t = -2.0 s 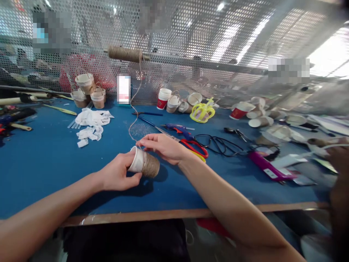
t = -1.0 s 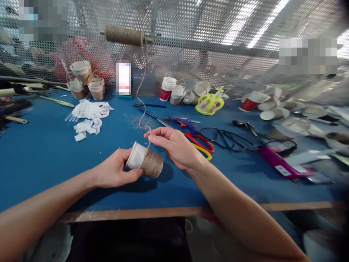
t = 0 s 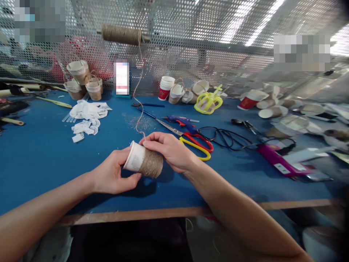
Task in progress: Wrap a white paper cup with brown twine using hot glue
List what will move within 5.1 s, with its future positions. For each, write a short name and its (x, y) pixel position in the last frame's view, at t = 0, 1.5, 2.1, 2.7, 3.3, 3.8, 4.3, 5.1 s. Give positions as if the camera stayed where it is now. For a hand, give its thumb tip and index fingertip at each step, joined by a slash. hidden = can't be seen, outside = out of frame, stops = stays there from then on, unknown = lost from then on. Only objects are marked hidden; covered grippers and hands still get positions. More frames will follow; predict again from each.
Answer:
white paper cup partly wrapped in twine: (144, 160) (138, 148) (141, 152) (139, 156) (138, 150) stops
blue hot glue gun: (183, 122) (183, 122) (182, 121) (181, 114) (182, 141) (179, 145) (178, 147) (177, 149)
brown twine strand: (142, 108) (134, 102) (130, 99) stops
left hand: (138, 173)/(139, 173) (137, 156)/(139, 152) (142, 160)/(144, 157) (137, 149)/(136, 162) (134, 143)/(137, 157) (136, 147)/(141, 155) (140, 158)/(145, 148) (140, 157)/(144, 148)
right hand: (143, 143)/(144, 146) (138, 164)/(137, 139) (183, 121)/(185, 120) (171, 126)/(172, 130) (168, 151)/(179, 157) (169, 154)/(172, 161) (169, 155)/(170, 161) (167, 157)/(171, 162)

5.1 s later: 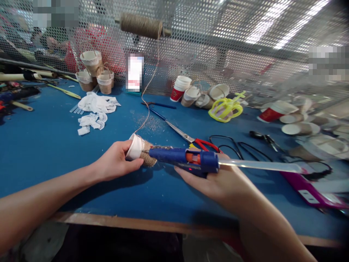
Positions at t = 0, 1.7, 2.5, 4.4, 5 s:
blue hot glue gun: (190, 159) (194, 157) (196, 155) hidden (198, 150)
right hand: (177, 165)/(180, 172) (182, 163)/(182, 170) (189, 166)/(181, 165) unknown

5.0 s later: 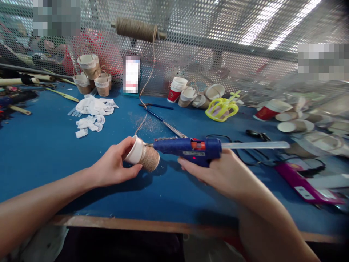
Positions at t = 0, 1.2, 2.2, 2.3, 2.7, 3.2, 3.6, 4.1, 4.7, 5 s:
white paper cup partly wrapped in twine: (143, 154) (144, 155) (143, 155) (143, 155) (142, 151) (140, 149) (145, 155) (149, 167) stops
blue hot glue gun: (193, 149) (193, 148) (195, 153) (195, 154) (196, 129) (191, 120) (192, 124) (195, 132) stops
brown twine strand: (140, 97) (140, 97) (140, 97) (140, 97) (140, 97) (140, 97) (140, 97) (148, 102) (153, 102) (154, 102)
left hand: (141, 166)/(143, 152) (141, 167)/(144, 154) (141, 166)/(144, 152) (142, 166)/(144, 152) (140, 160)/(138, 149) (139, 157)/(137, 147) (141, 167)/(142, 155) (144, 179)/(146, 167) (146, 178)/(145, 163) (146, 178)/(145, 164)
right hand: (179, 157)/(189, 164) (182, 160)/(188, 168) (181, 166)/(190, 173) (181, 166)/(190, 174) (187, 141)/(189, 144) (189, 122)/(193, 130) (169, 126)/(167, 138) (156, 137)/(157, 142) (161, 133)/(162, 141) (157, 136)/(158, 143)

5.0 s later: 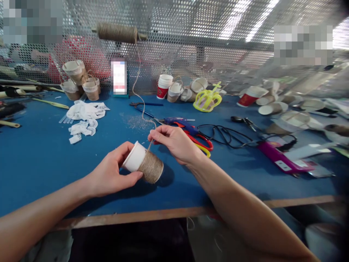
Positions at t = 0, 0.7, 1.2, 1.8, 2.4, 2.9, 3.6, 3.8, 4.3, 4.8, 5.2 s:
white paper cup partly wrapped in twine: (145, 163) (146, 164) (144, 159) (137, 148) (143, 159) (143, 159) (141, 158) (141, 158) (140, 157) (145, 161) (150, 176)
brown twine strand: (142, 100) (139, 102) (138, 102) (131, 101) (138, 101) (138, 101) (137, 101) (136, 101) (138, 101) (139, 101) (132, 103)
left hand: (142, 173)/(140, 159) (141, 176)/(140, 162) (140, 171)/(138, 160) (141, 160)/(139, 144) (143, 171)/(144, 164) (143, 169)/(142, 164) (142, 168)/(143, 162) (143, 169)/(143, 159) (140, 162)/(141, 162) (141, 166)/(141, 168) (146, 179)/(142, 181)
right hand: (148, 132)/(150, 139) (142, 140)/(146, 147) (144, 134)/(141, 148) (138, 158)/(137, 138) (143, 143)/(145, 145) (143, 142)/(145, 144) (143, 143)/(145, 147) (144, 142)/(146, 147) (144, 146)/(145, 148) (141, 144)/(140, 146) (131, 150)/(131, 151)

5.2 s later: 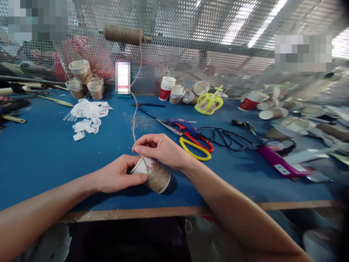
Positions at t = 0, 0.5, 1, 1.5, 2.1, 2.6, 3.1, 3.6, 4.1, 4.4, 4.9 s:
white paper cup partly wrapped in twine: (152, 174) (150, 166) (150, 168) (145, 160) (139, 151) (135, 147) (132, 139) (134, 138) stops
blue hot glue gun: (183, 125) (183, 125) (183, 125) (183, 125) (183, 115) (173, 99) (167, 121) (167, 133) (166, 137) stops
brown twine strand: (136, 103) (137, 103) (131, 104) (127, 97) stops
left hand: (148, 177)/(145, 179) (148, 170)/(148, 172) (150, 172)/(150, 171) (142, 150)/(146, 160) (135, 143)/(140, 150) (132, 138)/(132, 148) (127, 132)/(132, 141) (131, 132)/(137, 143) (133, 131)/(140, 143) (131, 133)/(133, 148) (131, 134)/(135, 148)
right hand: (135, 149)/(135, 149) (141, 137)/(139, 145) (132, 146)/(132, 149) (171, 121)/(172, 123) (184, 123)/(183, 123) (163, 123)/(162, 120) (161, 138)/(162, 141) (162, 144)/(163, 148) (162, 149)/(165, 150) stops

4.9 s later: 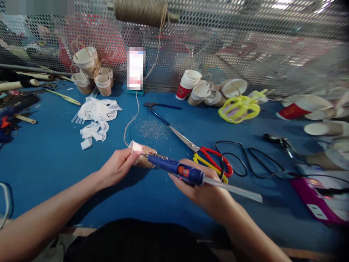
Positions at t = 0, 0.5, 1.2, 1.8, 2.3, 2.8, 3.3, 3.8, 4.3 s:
blue hot glue gun: (178, 169) (180, 168) (182, 168) (182, 172) (182, 165) (184, 167) (184, 161) (185, 160) (183, 169)
left hand: (139, 151)/(142, 162) (139, 155)/(144, 161) (138, 158)/(141, 164) (139, 157)/(147, 162) (140, 161)/(142, 168) (140, 161)/(145, 165) (139, 164)/(145, 169) (140, 164)/(146, 167) (140, 158)/(148, 160)
right hand: (172, 175)/(174, 175) (173, 174)/(175, 175) (175, 172)/(176, 175) (175, 177)/(183, 183) (177, 169)/(177, 176) (177, 173)/(181, 180) (175, 170)/(184, 177) (177, 168)/(184, 175) (176, 175)/(178, 178)

